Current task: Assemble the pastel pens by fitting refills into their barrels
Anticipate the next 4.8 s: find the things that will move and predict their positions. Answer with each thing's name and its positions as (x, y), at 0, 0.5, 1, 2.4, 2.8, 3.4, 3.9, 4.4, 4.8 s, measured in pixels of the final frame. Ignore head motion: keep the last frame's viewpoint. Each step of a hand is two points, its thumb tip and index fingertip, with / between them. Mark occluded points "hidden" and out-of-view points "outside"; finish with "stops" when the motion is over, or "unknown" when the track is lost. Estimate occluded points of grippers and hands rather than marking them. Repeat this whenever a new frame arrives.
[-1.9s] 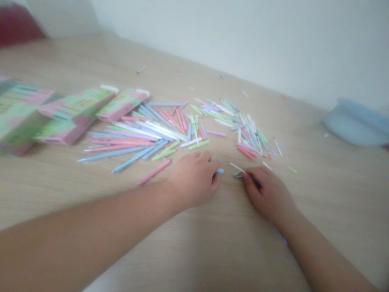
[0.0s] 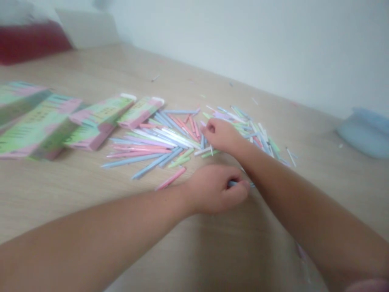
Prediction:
light blue pen barrel: (233, 184) (235, 187) (236, 189) (237, 191) (238, 191) (236, 187) (230, 184) (228, 179) (225, 170)
white pen refill: (247, 173) (247, 173) (247, 173) (247, 173) (247, 173) (247, 173) (253, 175) (244, 184) (246, 177)
light blue tapered pen section: (202, 141) (202, 141) (202, 141) (202, 141) (202, 141) (266, 160) (274, 188) (258, 191) (273, 190)
small blue pen tip: (253, 186) (253, 186) (253, 186) (253, 186) (253, 186) (253, 186) (253, 186) (247, 196) (243, 200)
green pen cap: (209, 130) (209, 130) (215, 133) hidden hidden (220, 138) stops
left hand: (248, 184)/(234, 194) (249, 190)/(236, 195) (251, 193)/(235, 196) (253, 195)/(233, 200) (253, 195)/(235, 198) (254, 191)/(232, 196) (248, 185)/(231, 193) (228, 180)/(236, 179) (222, 172)/(229, 172)
right hand: (205, 130)/(207, 131) (216, 138)/(208, 131) (227, 139)/(221, 138) (207, 135)/(212, 140) (209, 139)/(213, 140) (262, 157)/(261, 157) (262, 185)/(262, 186) (249, 191)/(246, 190) (262, 187)/(258, 186)

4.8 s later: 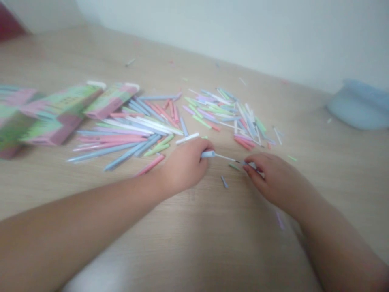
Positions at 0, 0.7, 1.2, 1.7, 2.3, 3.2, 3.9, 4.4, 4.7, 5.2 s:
light blue pen barrel: (207, 154) (207, 152) (207, 153) (208, 153) (208, 153) (205, 151) (200, 144) (200, 144) (201, 145) (203, 146)
white pen refill: (226, 157) (224, 156) (224, 156) (224, 156) (225, 156) (222, 154) (220, 147) (221, 147) (221, 149) (222, 151)
light blue tapered pen section: (253, 168) (258, 170) (265, 157) (272, 159) (265, 154) (244, 163) (244, 168) (244, 169) (267, 166) (259, 165)
blue pen cap: hidden (248, 165) (252, 155) (250, 157) (250, 150) hidden hidden hidden (243, 154) (243, 154)
small green pen piece: (234, 167) (234, 167) (234, 167) (234, 167) (234, 167) (232, 167) (227, 177) stops
left hand: (204, 156)/(211, 156) (203, 153)/(210, 152) (202, 154)/(211, 154) (202, 155)/(210, 154) (203, 155)/(210, 154) (206, 150)/(209, 151) (206, 140)/(205, 147) (206, 142)/(206, 147) (206, 144)/(207, 147) (206, 146)/(208, 149)
right hand: (246, 167)/(243, 167) (250, 170)/(246, 165) (260, 160)/(262, 164) (259, 157)/(254, 154) (256, 152)/(255, 149) (235, 160)/(230, 156) (238, 165)/(230, 162) (245, 166)/(238, 165) (250, 159)/(248, 161) (246, 160)/(243, 161)

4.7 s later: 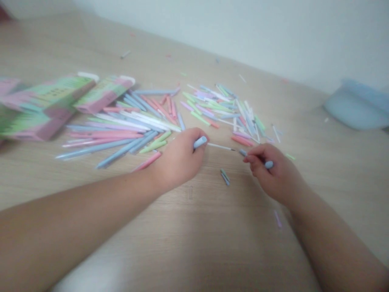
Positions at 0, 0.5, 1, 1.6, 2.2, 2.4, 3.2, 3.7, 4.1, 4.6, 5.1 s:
light blue pen barrel: (200, 142) (202, 143) (202, 144) (203, 145) (205, 149) (204, 147) (209, 155) (210, 159) (215, 164) (210, 162) (210, 163)
white pen refill: (220, 147) (222, 149) (222, 150) (221, 151) (223, 155) (222, 154) (235, 159) (235, 161) (228, 165) stops
light blue tapered pen section: (266, 164) (259, 163) (254, 164) (254, 165) (253, 169) (257, 168) (286, 178) (282, 184) (251, 192) (251, 194) (257, 190)
left hand: (205, 141)/(206, 144) (205, 143)/(207, 146) (205, 145)/(207, 146) (205, 147)/(207, 147) (207, 149)/(210, 150) (208, 148)/(210, 149) (202, 157)/(210, 157) (200, 160)/(208, 159) (216, 168)/(214, 163) (222, 160)/(208, 168) (222, 161)/(207, 169)
right hand: (249, 157)/(247, 159) (245, 158)/(242, 159) (243, 159)/(240, 159) (241, 160)/(238, 161) (237, 162)/(235, 165) (236, 160)/(232, 159) (262, 163)/(253, 160) (263, 167)/(251, 163) (244, 175)/(234, 169) (238, 177)/(230, 174) (238, 176)/(231, 165)

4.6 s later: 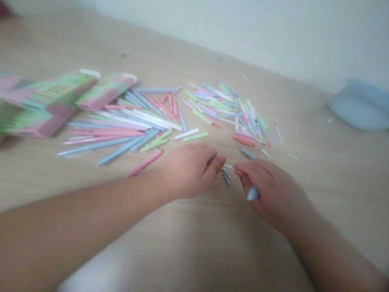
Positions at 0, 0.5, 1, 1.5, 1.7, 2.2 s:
white pen refill: (229, 166) (231, 166) (230, 160) stops
light blue tapered pen section: (252, 194) (258, 190) (270, 165) (264, 165) stops
left hand: (224, 159)/(209, 168) (223, 161)/(208, 168) (221, 153)/(206, 165) stops
right hand: (240, 176)/(232, 173) (240, 175)/(232, 165) (245, 165)/(262, 161) (255, 166)/(260, 162) (255, 167)/(260, 162) (255, 168)/(257, 159)

